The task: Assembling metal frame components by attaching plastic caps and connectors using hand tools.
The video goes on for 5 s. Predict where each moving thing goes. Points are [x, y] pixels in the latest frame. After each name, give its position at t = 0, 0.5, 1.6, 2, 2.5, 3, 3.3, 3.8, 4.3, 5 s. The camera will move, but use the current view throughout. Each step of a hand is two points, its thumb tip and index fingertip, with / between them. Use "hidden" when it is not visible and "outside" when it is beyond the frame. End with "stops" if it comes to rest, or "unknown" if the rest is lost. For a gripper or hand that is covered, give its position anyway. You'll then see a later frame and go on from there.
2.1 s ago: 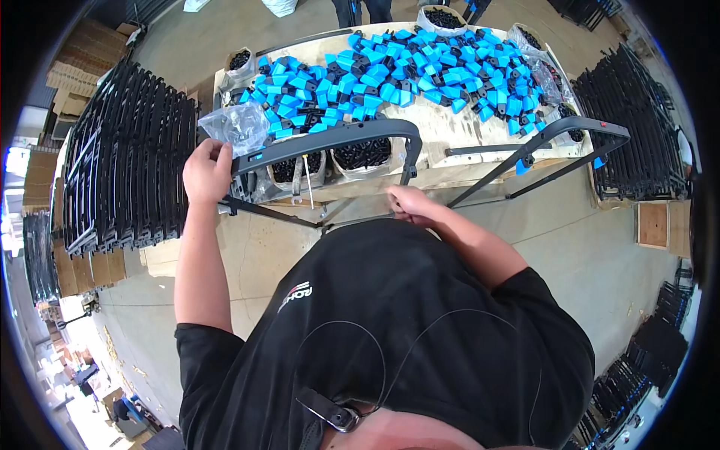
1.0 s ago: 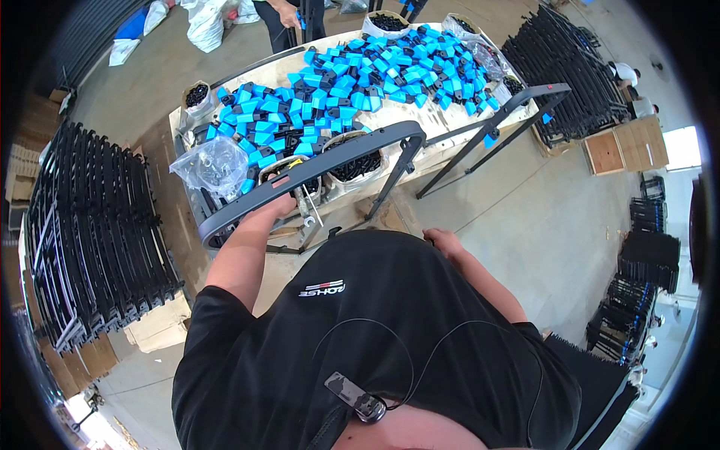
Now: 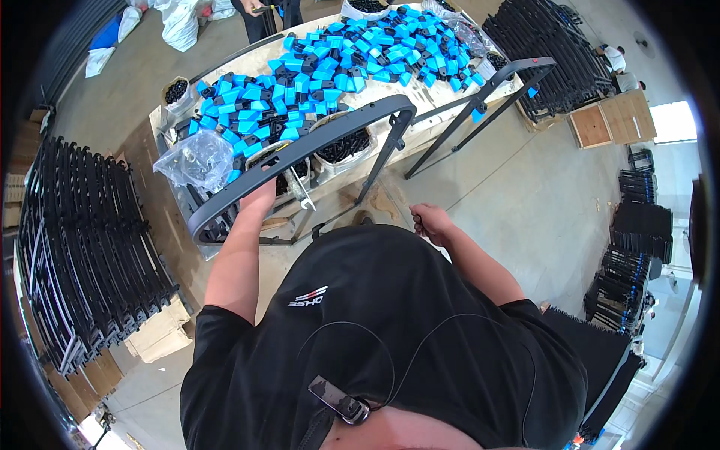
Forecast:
blue and black plastic cap: hidden hidden hidden hidden hidden [429, 151] [388, 163] [398, 161] [409, 159] [408, 156]
blue and black plastic cap: hidden hidden hidden hidden hidden [442, 149] [404, 162] [343, 144] [348, 140] [348, 140]
handful of small black bolts and nuts: [417, 220] [392, 192] hidden hidden hidden hidden hidden hidden [427, 170] [429, 169]
left hand: [271, 169]/[266, 169] [295, 174]/[292, 171] [356, 205]/[345, 210] [335, 256]/[337, 257] [339, 247]/[340, 251] [371, 184]/[368, 183] [405, 166]/[396, 151] [347, 138]/[335, 153] [411, 169]/[407, 161] [410, 164]/[404, 164]
right hand: [411, 210]/[414, 214] [382, 179]/[385, 188] [346, 90]/[353, 93] [332, 83]/[342, 88] [335, 83]/[341, 85] [426, 143]/[416, 148] [381, 151]/[386, 158] [413, 167]/[411, 180] [427, 143]/[408, 161] [416, 151]/[417, 167]

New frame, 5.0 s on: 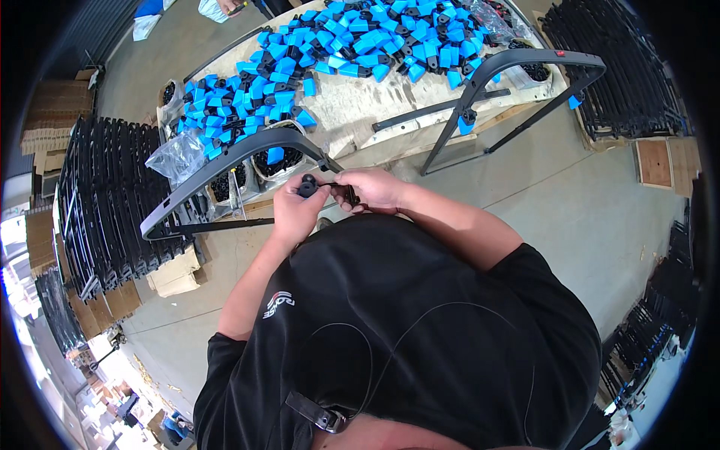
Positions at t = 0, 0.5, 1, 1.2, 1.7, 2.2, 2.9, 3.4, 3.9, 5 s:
blue and black plastic cap: [306, 187] [327, 197] [333, 193] [335, 190] [332, 184] [325, 170] stops
handful of small black bolts and nuts: [350, 197] hidden hidden hidden hidden [351, 182] [345, 192] hidden hidden hidden
left hand: [325, 190]/[320, 188] [334, 182]/[334, 181] [337, 179]/[339, 174] [339, 180]/[340, 170] [336, 180]/[341, 174] [326, 189]/[320, 180] [331, 191]/[326, 183] [313, 169]/[319, 173] [313, 162]/[319, 176] [298, 159]/[310, 169]
right hand: [336, 175]/[335, 194] [346, 166]/[347, 177] [342, 162]/[342, 173] [339, 159]/[340, 170] [329, 157]/[335, 170] [348, 142]/[334, 176] [333, 177]/[332, 186] [330, 170]/[340, 167] stops

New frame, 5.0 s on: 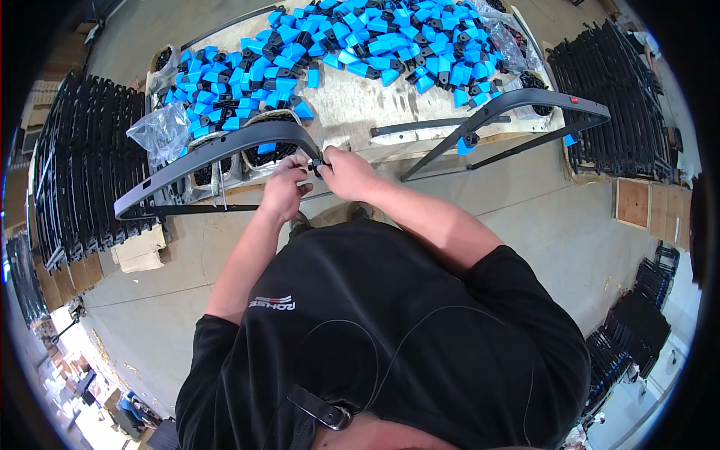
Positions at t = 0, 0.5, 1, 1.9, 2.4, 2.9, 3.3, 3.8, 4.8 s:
blue and black plastic cap: [267, 147] [267, 147] [267, 147] [237, 213] [193, 241] [191, 220] [189, 217] [184, 219] [168, 225]
handful of small black bolts and nuts: hidden hidden hidden [215, 227] [184, 259] hidden hidden hidden hidden
left hand: [291, 153]/[302, 166] [305, 160]/[308, 172] [300, 158]/[296, 160] [213, 244]/[203, 225] [181, 253]/[180, 244] [162, 225]/[167, 223] [162, 217]/[167, 217] [167, 212]/[172, 214] [173, 244]/[170, 238]
right hand: [322, 170]/[331, 164] [321, 168]/[330, 162] [320, 170]/[330, 161] [222, 206]/[206, 216] [182, 235]/[178, 245] [181, 240]/[191, 228] [180, 232]/[189, 215] [178, 234]/[184, 220] [174, 224]/[174, 229]

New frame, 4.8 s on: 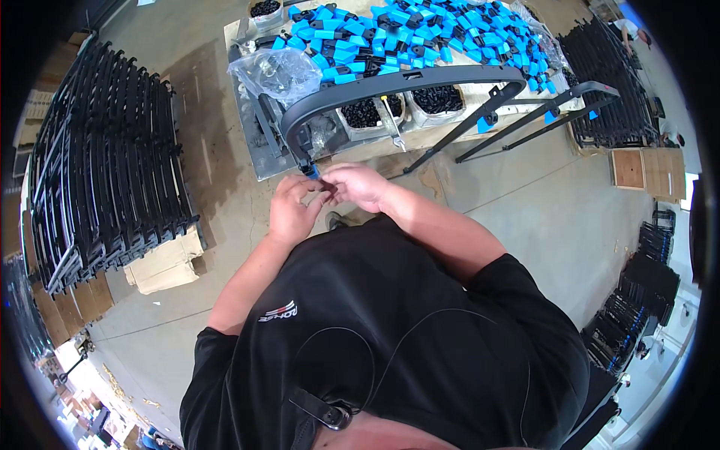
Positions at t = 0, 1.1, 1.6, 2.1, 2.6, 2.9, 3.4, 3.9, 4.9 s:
silver ratchet wrench: [390, 125] [390, 125] [390, 125] [390, 125] [390, 125] [390, 125] [387, 112] [378, 162] [425, 192]
yellow and black T-handle hex key: [386, 105] [386, 105] [386, 105] [386, 105] [386, 105] [386, 105] [385, 101] [350, 153] [268, 182]
left hand: [325, 196]/[321, 188] [302, 170]/[295, 176] [302, 171]/[294, 178] [301, 172]/[295, 178] [301, 171]/[296, 177] [303, 169]/[297, 176] [303, 171]/[296, 178] [333, 157]/[338, 143] [277, 168]/[277, 174]
right hand: [327, 169]/[319, 180] [316, 167]/[314, 160] [311, 159]/[315, 172] [311, 155]/[316, 163] [312, 155]/[315, 159] [320, 140]/[326, 152] [387, 130]/[397, 123] [384, 181]/[388, 178] [418, 199]/[423, 193]

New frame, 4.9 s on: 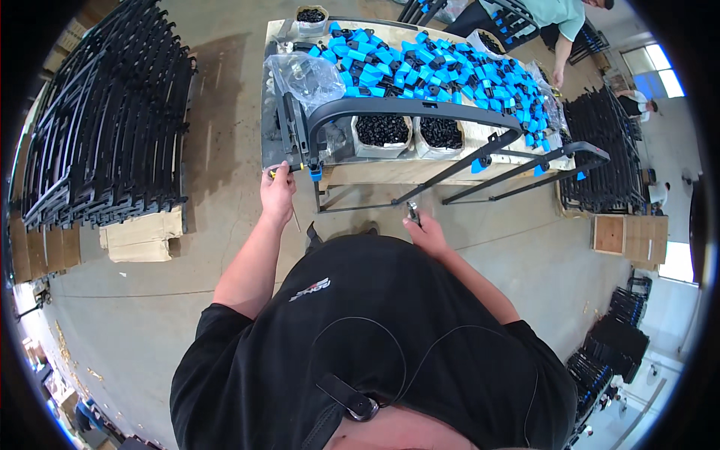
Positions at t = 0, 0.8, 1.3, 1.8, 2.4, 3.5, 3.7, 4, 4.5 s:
silver ratchet wrench: [414, 215] [390, 222] [325, 172] [319, 212] [324, 208] stops
yellow and black T-handle hex key: [274, 173] [284, 170] [289, 169] [284, 171] [285, 170] [286, 168] [281, 170] [283, 169] [287, 167]
right hand: [406, 220]/[411, 217] [380, 229]/[388, 228] [328, 186]/[333, 179] [315, 181]/[316, 185] [316, 184]/[319, 190] [317, 193]/[320, 193] [316, 191]/[315, 195] [317, 201]/[319, 208] [318, 194]/[322, 193]

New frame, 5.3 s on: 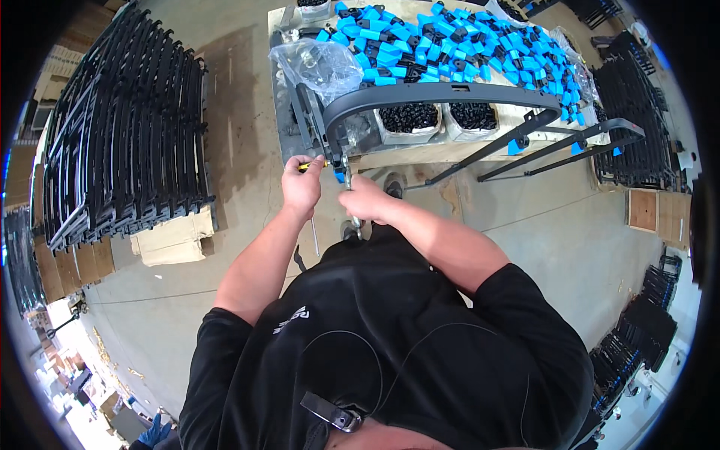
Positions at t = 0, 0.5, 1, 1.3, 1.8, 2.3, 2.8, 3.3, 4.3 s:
silver ratchet wrench: [353, 205] [350, 192] [349, 193] [397, 175] [430, 208] [475, 152] [498, 176] [510, 175] [514, 180]
yellow and black T-handle hex key: [305, 166] [306, 166] [302, 166] [296, 168] [425, 166] [512, 158] [525, 138] stops
left hand: [319, 158]/[312, 163] [322, 182]/[305, 178] [327, 185]/[316, 183] [320, 166]/[311, 170] [420, 186]/[420, 184] [492, 151]/[486, 145] [511, 155]/[502, 148] [518, 161]/[512, 161] [517, 163]/[514, 169]
right hand: [339, 200]/[348, 199] [340, 214]/[355, 195] [338, 200]/[349, 187] [388, 180]/[390, 176] [421, 179]/[411, 177] [511, 163]/[505, 152] [527, 134]/[519, 135] [527, 137]/[518, 138] [519, 139]/[516, 143]

